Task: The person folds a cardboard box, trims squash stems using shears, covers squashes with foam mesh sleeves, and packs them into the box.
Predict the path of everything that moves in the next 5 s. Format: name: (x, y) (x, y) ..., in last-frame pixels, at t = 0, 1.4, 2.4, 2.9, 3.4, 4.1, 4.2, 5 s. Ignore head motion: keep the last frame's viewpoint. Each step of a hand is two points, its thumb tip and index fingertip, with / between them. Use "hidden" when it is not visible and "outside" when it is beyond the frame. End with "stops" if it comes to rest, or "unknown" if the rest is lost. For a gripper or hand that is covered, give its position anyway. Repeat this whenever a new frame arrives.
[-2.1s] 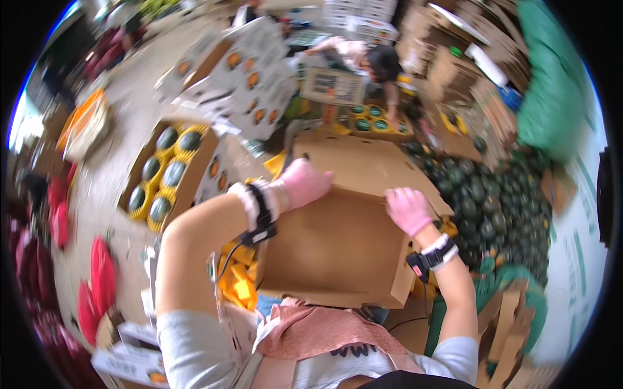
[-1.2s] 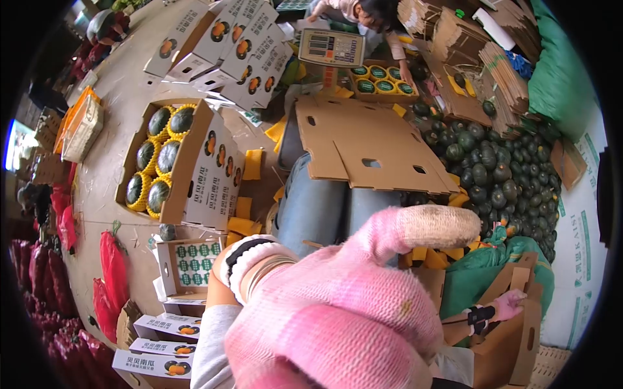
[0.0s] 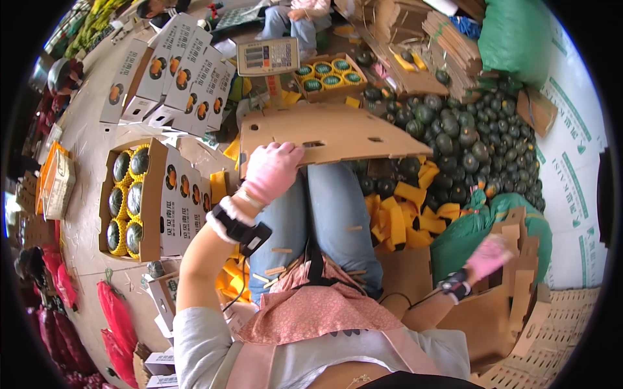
brown cardboard box: (331, 134) (308, 111) (314, 185) (283, 166) (294, 164) (291, 170) (290, 169) (303, 164)
white printed squash carton: (127, 83) (127, 83) (127, 83) (127, 83) (127, 83) (127, 83) (127, 83) (116, 64)
left hand: (294, 161)/(298, 153) (197, 157)/(201, 150) (243, 271)/(231, 266) (212, 242)/(196, 220) (277, 270)/(281, 237) (185, 156)/(175, 123) (148, 127)/(129, 108) (102, 97)/(101, 99)
right hand: (509, 248)/(502, 247) (382, 125)/(387, 112) (383, 257)/(407, 249) (403, 213)/(405, 198) (345, 262)/(345, 227) (350, 264)/(340, 256) (351, 264)/(341, 256) (343, 265)/(334, 254)

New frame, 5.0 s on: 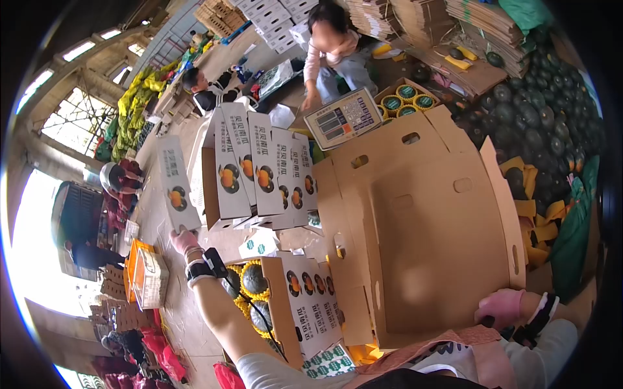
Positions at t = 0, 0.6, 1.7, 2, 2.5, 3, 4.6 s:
brown cardboard box: (433, 243) (447, 240) (436, 242) (449, 254) (484, 282) (477, 316) hidden
brown cardboard box: (346, 233) (346, 233) (346, 233) (346, 233) (346, 233) (346, 233) (447, 256)
white printed squash carton: (180, 185) (280, 56) (439, 54) stops
left hand: (180, 222)/(179, 223) (248, 96)/(234, 97) (348, 252)/(341, 234) (362, 262)/(357, 232) (388, 235)/(385, 210) (383, 286)/(369, 270) (363, 316)/(351, 288)
right hand: (488, 334)/(478, 324) (484, 322)/(477, 321) (495, 195)/(487, 167) (514, 218)/(506, 203) (536, 220)/(525, 214) (517, 212)/(517, 191) unknown

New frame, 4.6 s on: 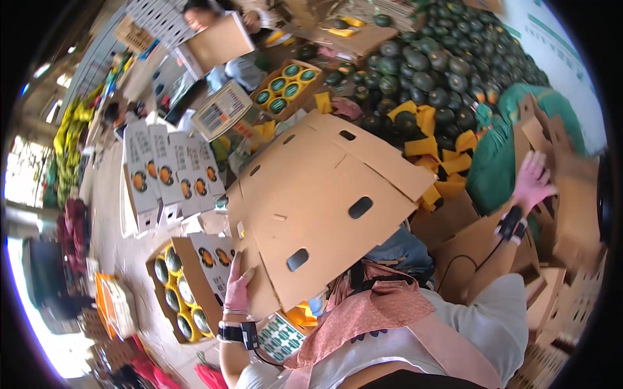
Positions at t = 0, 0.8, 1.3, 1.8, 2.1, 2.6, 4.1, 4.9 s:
brown cardboard box: (316, 204) (301, 214) (304, 201) (295, 194) (312, 206) (320, 213) (334, 232) (587, 160)
left hand: (253, 271)/(241, 250) (189, 249)/(200, 247) (265, 298)/(257, 276) (327, 288)/(321, 264) (332, 300)/(334, 280) (233, 220)/(234, 209) (275, 217)/(268, 198) (322, 293)/(343, 252)
right hand: (557, 188)/(549, 165) (405, 120)/(398, 134) (413, 214)/(408, 218) (388, 243)/(373, 229) (394, 261)/(382, 254) (348, 141)/(348, 130) (338, 168)/(332, 159) (556, 184)/(556, 192)

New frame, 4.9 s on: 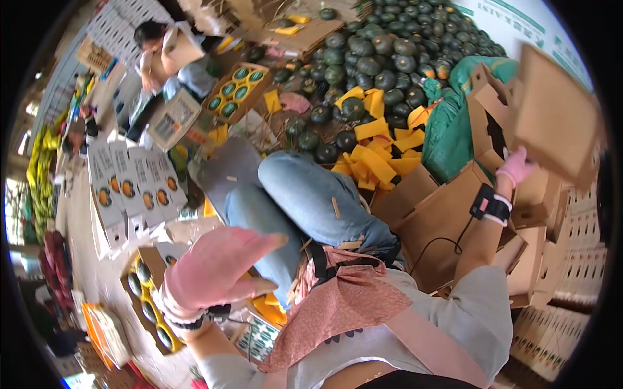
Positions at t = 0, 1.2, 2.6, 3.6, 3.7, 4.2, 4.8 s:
brown cardboard box: (553, 117) (241, 167) (240, 190) (242, 157) stops
left hand: (268, 283)/(279, 238) (278, 252)/(278, 237) (224, 230)/(220, 223) (207, 193)/(212, 193) (196, 194)/(202, 193) (166, 274)/(164, 266) (291, 312)/(292, 313)
right hand: (521, 146)/(523, 154) (250, 108)/(249, 105) (284, 169)/(276, 170) (277, 108)/(280, 112) (289, 77)/(289, 83) (347, 145)/(345, 152) (292, 210)/(298, 213)

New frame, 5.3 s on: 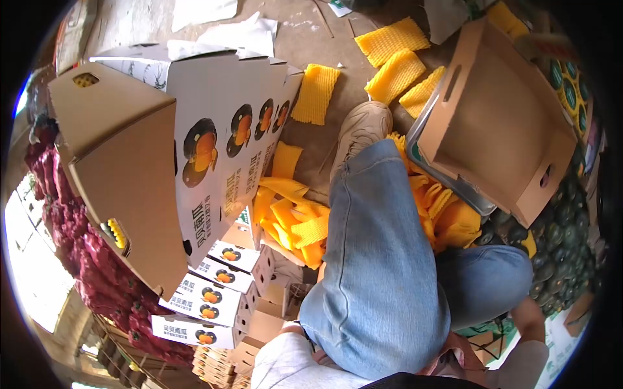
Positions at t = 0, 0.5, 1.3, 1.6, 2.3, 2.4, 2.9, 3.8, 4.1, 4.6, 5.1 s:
metal pruning shears: hidden hidden hidden hidden hidden hidden (486, 264) (490, 263) (490, 325) (475, 345) (489, 332)
left hand: (346, 290)/(339, 278) (321, 229)/(315, 215) (353, 148)/(345, 133) (357, 142)/(347, 127) (354, 139)/(347, 124) (355, 140)/(348, 124) (357, 140)/(350, 125) (347, 142)/(341, 129) (296, 206)/(300, 187) outside outside
right hand: (502, 288)/(499, 281) (475, 290)/(471, 284) (434, 307)/(427, 301) (433, 307)/(426, 301) (431, 306)/(425, 302) (445, 299)/(442, 296) (478, 270)/(477, 270) (484, 268)/(483, 271) (478, 332)/(478, 333) (458, 352)/(468, 342) (452, 341)/(453, 337)

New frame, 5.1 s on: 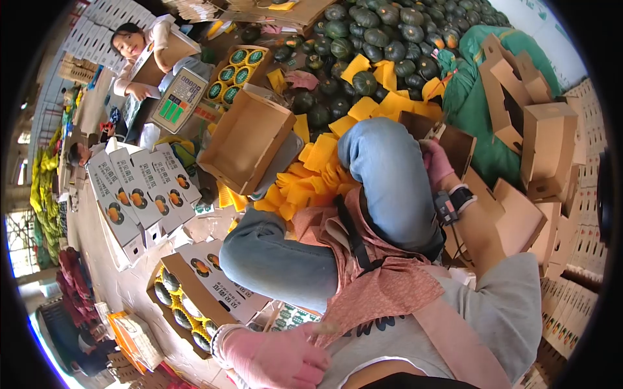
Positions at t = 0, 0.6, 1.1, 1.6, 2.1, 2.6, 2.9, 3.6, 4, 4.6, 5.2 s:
brown cardboard box: (245, 141) (245, 141) (248, 130) (257, 140) (256, 132) stops
metal pruning shears: (396, 94) (397, 77) (341, 68) (379, 73) (396, 68) (303, 91) (287, 91) (290, 111) (338, 68) (378, 57) (357, 59)
dark green squash: hidden hidden hidden hidden hidden (294, 106) (257, 126) (255, 134) stops
left hand: outside/(293, 383) (264, 297)/(289, 277) (286, 132)/(279, 123) (297, 141)/(291, 137) (312, 104)/(298, 91) (288, 92)/(304, 96) (247, 127)/(254, 124) (252, 133)/(247, 134) (271, 98)/(260, 87) (314, 108)/(300, 94) (317, 96)/(313, 84)
right hand: (420, 141)/(414, 141) (392, 96)/(401, 89) (350, 76)/(355, 66) (373, 82)/(386, 76) (379, 79)/(394, 80) (313, 93)/(301, 77) (289, 101)/(295, 92) (299, 120)/(301, 113) (333, 83)/(335, 80) (364, 69)/(368, 66) (350, 70)/(356, 61)

